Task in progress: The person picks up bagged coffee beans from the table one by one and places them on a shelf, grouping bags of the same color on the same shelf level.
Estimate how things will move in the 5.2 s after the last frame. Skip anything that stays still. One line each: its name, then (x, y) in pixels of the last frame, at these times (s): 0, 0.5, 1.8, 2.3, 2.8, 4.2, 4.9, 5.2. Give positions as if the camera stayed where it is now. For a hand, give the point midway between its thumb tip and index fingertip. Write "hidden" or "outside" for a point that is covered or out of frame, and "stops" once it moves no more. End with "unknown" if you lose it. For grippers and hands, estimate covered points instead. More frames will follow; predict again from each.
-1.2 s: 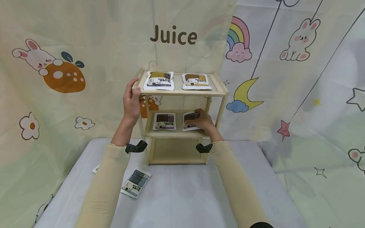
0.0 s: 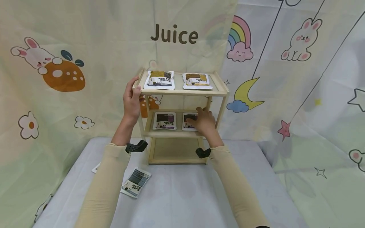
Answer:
teal-label coffee bag: (96, 168) (96, 168) (96, 168) (96, 168) (96, 168) (96, 168) (111, 166) (111, 169)
left hand: (139, 81) (139, 81) (139, 81) (139, 81) (133, 80) (105, 157) (106, 163) (110, 164)
right hand: (193, 115) (188, 112) (233, 79) (226, 80) (227, 81) (225, 82) stops

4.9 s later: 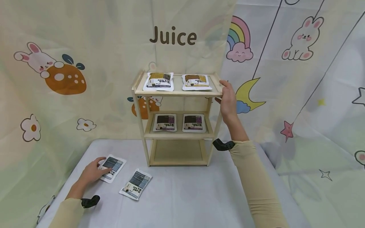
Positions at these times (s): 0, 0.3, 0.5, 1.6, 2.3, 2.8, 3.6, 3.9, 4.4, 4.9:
teal-label coffee bag: (111, 168) (110, 170) (111, 170) (133, 172) (149, 171) (153, 170) (162, 162) (165, 157) (168, 154) (167, 153)
left hand: (108, 165) (111, 165) (110, 165) (134, 167) (152, 165) (156, 165) (165, 157) (168, 153) (171, 149) (171, 149)

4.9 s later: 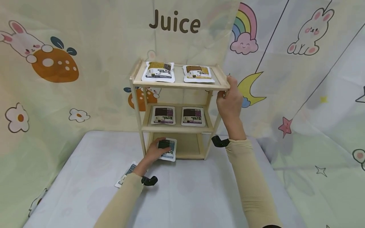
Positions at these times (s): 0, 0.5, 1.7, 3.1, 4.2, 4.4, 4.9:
teal-label coffee bag: (129, 174) (129, 174) (129, 174) (129, 174) (129, 174) (129, 174) (137, 179)
left hand: (168, 143) (167, 140) (166, 139) (164, 143) (146, 164) (138, 168) (137, 174)

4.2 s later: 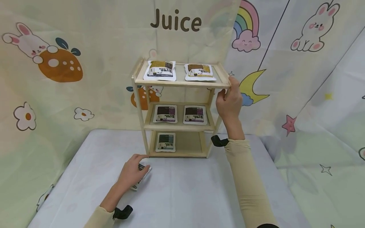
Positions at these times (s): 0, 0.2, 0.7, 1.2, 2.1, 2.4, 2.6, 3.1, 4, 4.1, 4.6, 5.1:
teal-label coffee bag: (137, 175) (137, 175) (137, 174) (140, 176) (162, 169) (170, 164) (175, 161) (184, 148) (189, 142) (189, 142) stops
left hand: (149, 162) (141, 166) (140, 172) (145, 175) (166, 168) (174, 164) (179, 159) (189, 146) (192, 139) (192, 139) (193, 140) (194, 142)

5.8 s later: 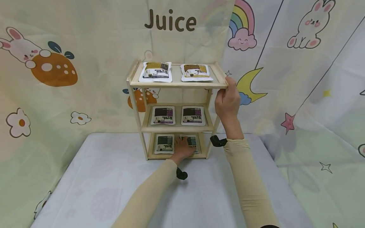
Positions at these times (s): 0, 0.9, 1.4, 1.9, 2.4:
left hand: (192, 142) (194, 141) (189, 147) (178, 159) (164, 166)

